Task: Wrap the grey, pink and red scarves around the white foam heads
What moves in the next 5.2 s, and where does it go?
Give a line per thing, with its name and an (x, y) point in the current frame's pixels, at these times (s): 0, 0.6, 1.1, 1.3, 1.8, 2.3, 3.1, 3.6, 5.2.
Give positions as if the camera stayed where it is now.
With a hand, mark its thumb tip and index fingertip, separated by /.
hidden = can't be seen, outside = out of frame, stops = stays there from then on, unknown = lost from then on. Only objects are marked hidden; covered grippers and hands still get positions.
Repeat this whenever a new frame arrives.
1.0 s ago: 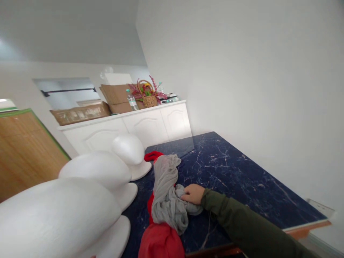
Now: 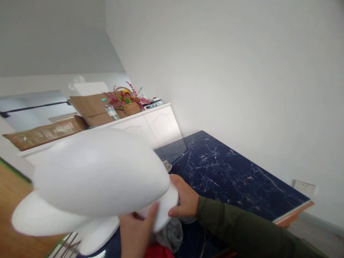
white foam head: (113, 178) (188, 148) (191, 155) (192, 155) (171, 162) stops
grey scarf: (172, 233) (170, 202) (163, 206) (159, 209) (152, 217) (176, 210) (176, 217) (175, 225) (205, 179)
left hand: (152, 203)/(137, 196) (165, 177)/(153, 168) (146, 175)/(149, 175) (137, 166)/(140, 169) (148, 182)/(154, 180) (154, 192)/(160, 195) (132, 194)/(135, 162) (126, 166)/(136, 171) (136, 163)/(131, 158)
right hand: (169, 215)/(168, 176) (188, 170)/(197, 160) (191, 176)/(200, 167) (193, 179)/(203, 168) (151, 196)/(156, 177) (184, 174)/(179, 186) (198, 202)/(200, 204) (189, 199)/(203, 222) (194, 122)/(195, 124)

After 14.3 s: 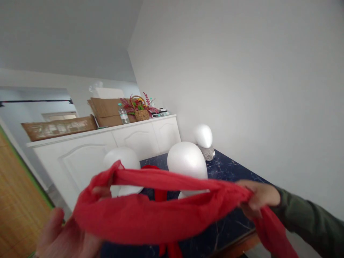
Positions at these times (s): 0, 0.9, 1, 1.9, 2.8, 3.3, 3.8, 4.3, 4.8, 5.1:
white foam head: (188, 165) (188, 165) (188, 165) (188, 165) (188, 165) (188, 165) (188, 168) (208, 153) (218, 147) (220, 147)
pink scarf: (167, 211) (169, 192) (170, 196) (186, 211) (183, 206) (186, 206) (190, 201) (207, 175) (216, 164) (215, 163)
right hand: (250, 208)/(242, 212) (205, 177)/(206, 177) (208, 182)/(208, 177) (196, 209)/(195, 203) (190, 213)/(190, 204) (200, 206)/(207, 194) (203, 200)/(215, 181) (216, 178)/(224, 168) (223, 168)/(230, 162) (225, 172)/(230, 167)

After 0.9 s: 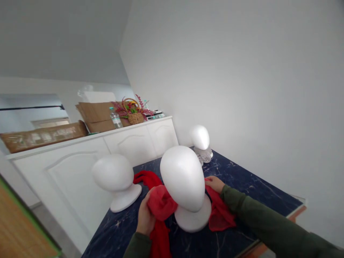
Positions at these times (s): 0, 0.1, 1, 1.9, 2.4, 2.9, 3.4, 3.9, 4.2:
white foam head: (184, 186) (184, 186) (184, 186) (184, 186) (184, 186) (182, 177) (205, 157) (215, 149) (218, 149)
pink scarf: (164, 202) (165, 207) (182, 226) (180, 219) (183, 217) (187, 213) (206, 180) (215, 167) (214, 166)
red scarf: (157, 229) (157, 229) (157, 229) (157, 229) (157, 229) (157, 229) (157, 229) (149, 214) (153, 213)
left hand: (153, 195)/(154, 188) (154, 200)/(158, 195) (187, 222)/(191, 213) (187, 227)/(190, 210) (171, 209)/(171, 202) (175, 210)/(178, 204) (179, 209)/(175, 193) (166, 203)/(161, 195) (158, 214)/(159, 203)
right hand: (204, 182)/(204, 182) (207, 188)/(207, 182) (194, 221)/(194, 213) (187, 226)/(188, 215) (199, 216)/(207, 202) (201, 210)/(214, 186) (215, 183)/(223, 172) (222, 170)/(229, 163) (225, 175)/(229, 169)

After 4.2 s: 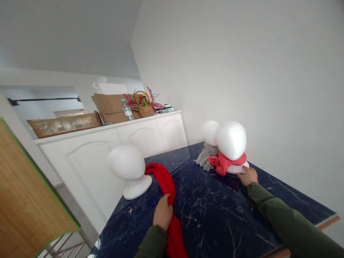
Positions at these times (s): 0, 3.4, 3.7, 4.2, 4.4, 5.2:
red scarf: (171, 204) hidden hidden (202, 204) (196, 204) (208, 179)
right hand: (238, 173)/(243, 167) (228, 170)/(223, 168) (220, 176)/(211, 176) (215, 188)/(212, 192) (213, 170)/(211, 173) (200, 167)/(199, 167)

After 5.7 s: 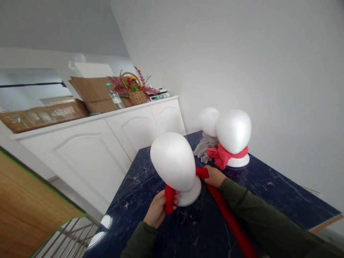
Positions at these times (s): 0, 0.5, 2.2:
red scarf: (207, 181) (186, 202) (189, 189)
left hand: (174, 196)/(177, 193) (190, 208)/(189, 190) (170, 191)/(171, 188)
right hand: (205, 178)/(202, 170) (186, 193)/(190, 189) (199, 181)/(196, 178)

